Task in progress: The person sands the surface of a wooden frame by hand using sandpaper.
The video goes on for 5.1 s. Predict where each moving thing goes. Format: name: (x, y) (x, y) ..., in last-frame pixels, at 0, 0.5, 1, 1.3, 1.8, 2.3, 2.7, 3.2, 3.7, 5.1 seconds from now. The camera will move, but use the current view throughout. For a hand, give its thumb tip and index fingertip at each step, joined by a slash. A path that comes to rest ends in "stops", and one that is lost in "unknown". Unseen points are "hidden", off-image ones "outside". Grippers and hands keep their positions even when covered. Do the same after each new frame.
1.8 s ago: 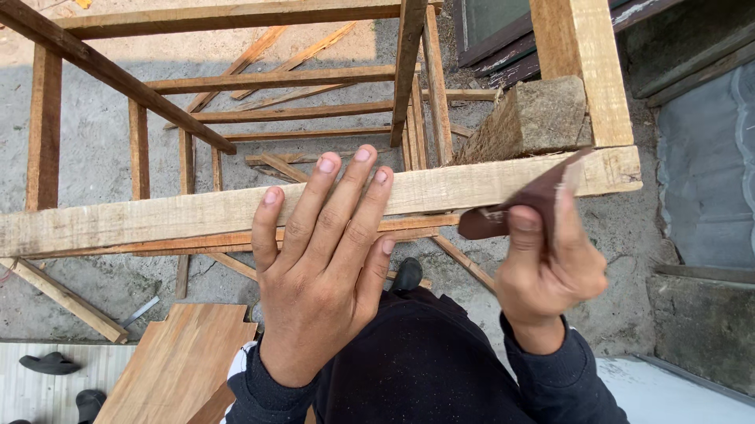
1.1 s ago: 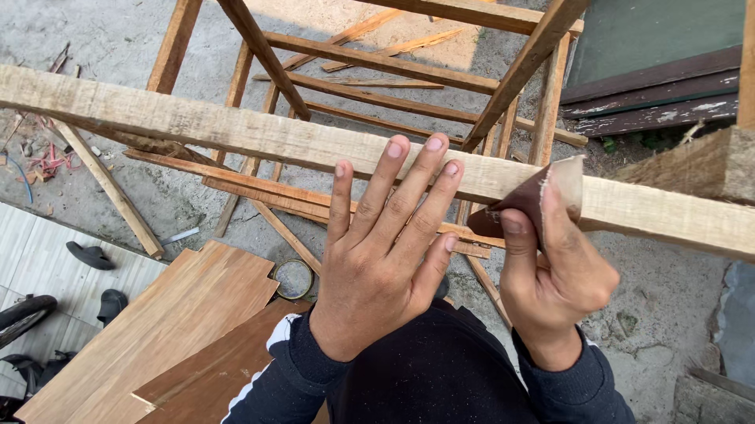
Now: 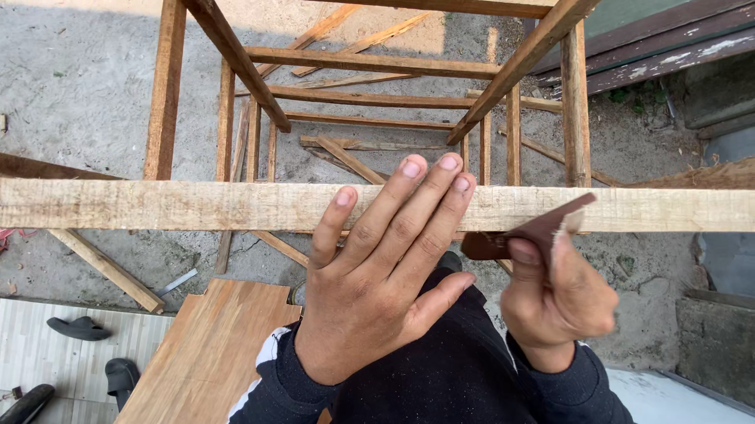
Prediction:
brown sandpaper sheet: (537, 230) (505, 234) (450, 215) (573, 242) (583, 247) (615, 245) (479, 224) (388, 234) (434, 240) (303, 223)
left hand: (478, 276)/(465, 188) (460, 266)/(473, 192) (404, 274)/(421, 193) (406, 274)/(416, 189) (403, 268)/(424, 195) (443, 245)/(433, 183) (473, 273)/(450, 189) (268, 301)/(270, 218) (221, 265)/(246, 188) (241, 252)/(270, 182)
right hand: (524, 233)/(557, 217) (491, 242)/(511, 231) (437, 237)/(441, 216) (546, 235)/(572, 221) (562, 245)/(595, 230) (588, 240)/(632, 224) (468, 238)/(493, 215) (370, 247)/(378, 225) (422, 241)/(427, 235) (298, 235)/(278, 229)

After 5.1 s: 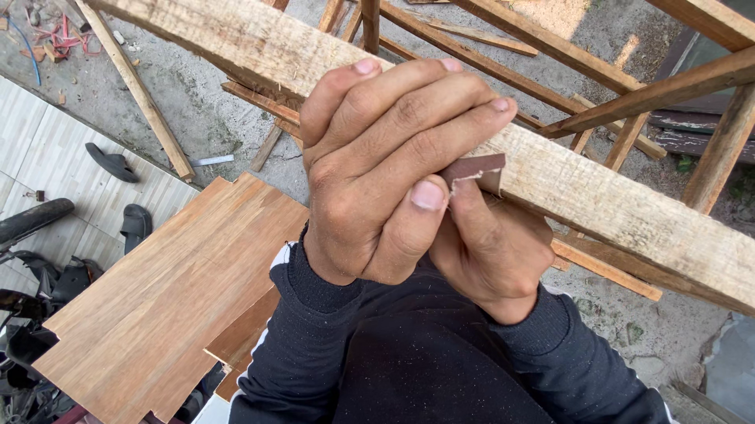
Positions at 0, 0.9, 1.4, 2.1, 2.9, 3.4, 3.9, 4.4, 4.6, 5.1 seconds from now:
brown sandpaper sheet: (474, 173) (594, 160) (552, 172) (618, 136) (571, 111) (505, 107) (373, 21) outside outside (447, 105)
left hand: (434, 180)/(495, 99) (432, 176)/(508, 85) (454, 173)/(517, 87) (412, 192)/(488, 100) outside outside (149, 21)/outside (170, 56)/outside (155, 39)/outside (140, 42)/outside
right hand: (443, 184)/(457, 167) (493, 231)/(531, 140) (506, 205)/(554, 99) (487, 174)/(552, 77) (442, 141)/(505, 61) (356, 134)/(432, 26) (251, 58)/(338, 21) outside outside (340, 122)/(465, 93)

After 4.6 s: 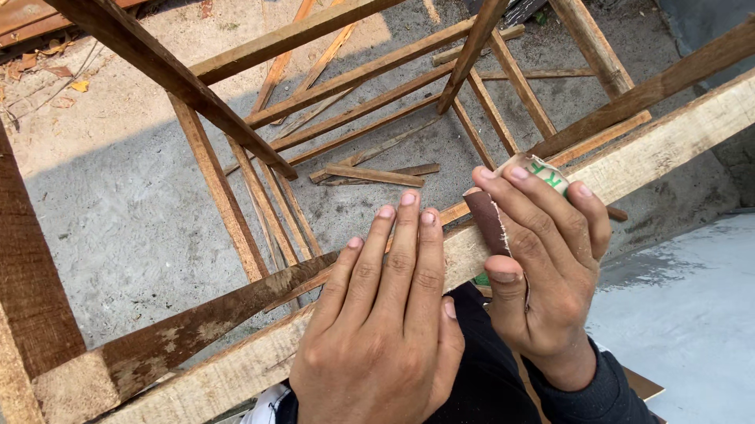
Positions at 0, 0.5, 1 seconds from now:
brown sandpaper sheet: (514, 203) (665, 173) (576, 232)
left hand: (438, 304)/(426, 218) (425, 315)/(441, 224) (440, 308)/(454, 228)
right hand: (506, 260)/(481, 196) (626, 233)/(634, 156) (541, 257)/(562, 216)

